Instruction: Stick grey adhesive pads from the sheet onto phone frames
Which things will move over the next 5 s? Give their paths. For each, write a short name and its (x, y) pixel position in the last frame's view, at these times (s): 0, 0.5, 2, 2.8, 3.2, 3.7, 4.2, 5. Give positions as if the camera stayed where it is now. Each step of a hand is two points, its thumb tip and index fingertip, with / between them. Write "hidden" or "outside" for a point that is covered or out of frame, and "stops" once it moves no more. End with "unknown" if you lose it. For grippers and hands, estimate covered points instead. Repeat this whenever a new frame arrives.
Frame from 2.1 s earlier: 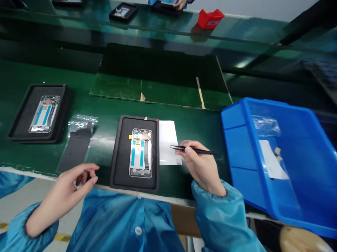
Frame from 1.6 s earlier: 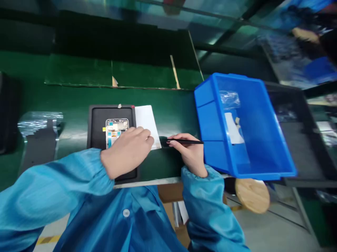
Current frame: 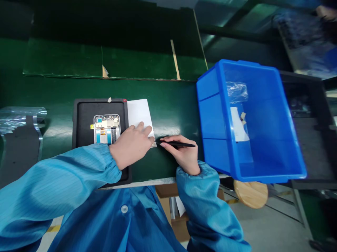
black tweezers: (177, 144) (180, 143) (126, 138) (126, 129) stops
small grey adhesive pad: (154, 145) (154, 145) (95, 145) (99, 132) stops
left hand: (147, 143)/(150, 140) (148, 143)/(149, 140) (93, 145)/(93, 149) (96, 137)/(92, 147) (91, 141)/(91, 143) (92, 144)/(91, 142) stops
right hand: (161, 144)/(164, 140) (163, 143)/(167, 140) (107, 143)/(115, 136) (109, 129)/(114, 129) (109, 130)/(114, 129) stops

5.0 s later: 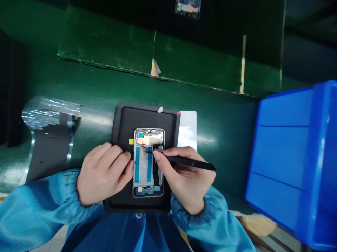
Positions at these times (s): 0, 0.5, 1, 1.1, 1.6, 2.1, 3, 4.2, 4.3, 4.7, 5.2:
black tweezers: (182, 160) (182, 160) (181, 161) (181, 160) (185, 165) (190, 161) (185, 160) (215, 171) (220, 172) (242, 175) (235, 174)
black tray with phone frame: (143, 158) (143, 158) (143, 158) (143, 158) (143, 158) (143, 158) (143, 158) (140, 165) (133, 164) (138, 167) (138, 167)
black tray with phone frame: (5, 91) (5, 91) (5, 91) (5, 91) (5, 91) (5, 91) (5, 91) (5, 91) (5, 91) outside hidden
left hand: (128, 161)/(128, 159) (129, 160)/(128, 159) (132, 162)/(136, 152) (132, 163)/(139, 150) (133, 163)/(143, 147) (133, 163)/(145, 148) (131, 165)/(140, 153) (107, 168)/(106, 156) (100, 164)/(101, 152) outside (100, 154)/(98, 132)
right hand: (155, 153)/(163, 153) (155, 153)/(163, 153) (155, 153)/(163, 153) (155, 153)/(163, 153) (157, 155)/(165, 153) (160, 151)/(171, 152) (162, 151)/(169, 151) (193, 154)/(195, 153) (204, 160)/(205, 156) (230, 168)/(229, 161) (211, 167)/(215, 164)

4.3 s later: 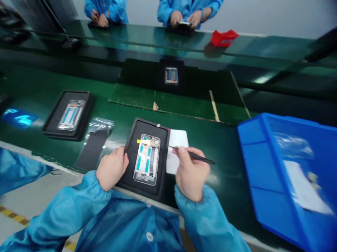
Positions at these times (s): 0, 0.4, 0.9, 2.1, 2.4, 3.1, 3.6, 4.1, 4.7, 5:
black tweezers: (192, 155) (210, 162) (217, 172) (263, 189) (226, 176) (187, 219) outside (177, 241) (176, 239) (169, 232)
black tray with phone frame: (68, 115) (68, 107) (87, 113) (87, 113) hidden hidden hidden hidden hidden hidden
white backing sheet: (176, 150) (176, 150) (176, 150) (186, 161) (200, 160) (162, 198) outside (152, 248) (152, 232) (147, 231)
left hand: (123, 154)/(124, 149) (52, 109)/(50, 107) (128, 140)/(128, 130) (184, 140)/(184, 143) (176, 182)/(190, 181) unknown
right hand: (181, 146)/(185, 149) (199, 155)/(204, 156) (199, 166)/(203, 166) (247, 178)/(247, 176) (209, 167)/(200, 164) (180, 217)/(173, 214) outside/(155, 240) (166, 250)/(163, 235) (168, 239)/(171, 246) (158, 229)/(160, 235)

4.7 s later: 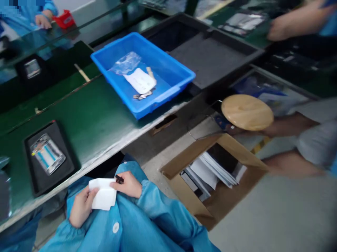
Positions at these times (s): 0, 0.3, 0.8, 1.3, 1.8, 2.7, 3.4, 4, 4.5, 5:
black tweezers: (119, 180) (112, 181) (87, 196) (82, 178) (76, 155) outside outside hidden hidden hidden
white backing sheet: (103, 194) (105, 196) (86, 212) (71, 233) (55, 177) (21, 91) stops
left hand: (99, 187)/(100, 189) (95, 192)/(98, 198) (77, 217)/(86, 209) (56, 243)/(60, 249) (34, 196)/(43, 187) outside unknown
right hand: (111, 185)/(118, 187) (102, 188)/(112, 189) (78, 207)/(95, 203) (64, 223)/(85, 214) (60, 164)/(73, 154) outside outside unknown

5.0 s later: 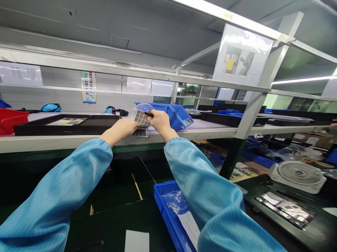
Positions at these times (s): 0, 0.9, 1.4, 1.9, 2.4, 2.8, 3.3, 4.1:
black tweezers: (150, 115) (159, 133) (160, 125) (182, 117) (216, 129) (259, 150) (265, 169) outside
sheet of grey adhesive pads: hidden (142, 134) (145, 132) (163, 126) (176, 130) (203, 143) (207, 204) (109, 240)
right hand: (146, 116)/(146, 114) (151, 130)/(154, 141) (152, 132)/(156, 134) (172, 118)/(171, 122) (200, 126)/(202, 130) (234, 140)/(231, 144) (227, 171)/(227, 175) outside/(136, 245)

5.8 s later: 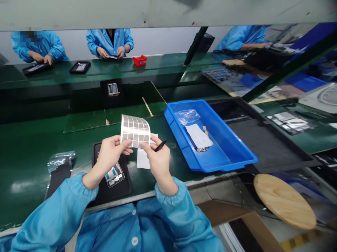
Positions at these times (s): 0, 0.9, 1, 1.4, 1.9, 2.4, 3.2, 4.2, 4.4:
black tweezers: (160, 146) (186, 134) (177, 138) (153, 148) (157, 142) (159, 147) (158, 148) (162, 143) (151, 145)
sheet of grey adhesive pads: (135, 131) (157, 162) (155, 165) (144, 168) stops
small grey adhesive pad: hidden hidden (164, 140) (145, 149) (144, 148) (144, 148) (144, 148) (146, 150) (135, 153)
left hand: (134, 139)/(130, 142) (150, 149)/(147, 151) (145, 155)/(141, 157) (142, 176)/(142, 162) (140, 170)/(143, 157) (141, 172)/(145, 157) (142, 171)/(145, 157) (139, 166)/(143, 155) (127, 152)/(128, 153)
right hand: (141, 142)/(147, 136) (165, 144)/(164, 137) (159, 147)/(161, 143) (148, 149)/(148, 147) (149, 144)/(150, 144) (150, 150)/(151, 148) (150, 150)/(151, 149) (152, 145)/(155, 144) (141, 148)/(144, 146)

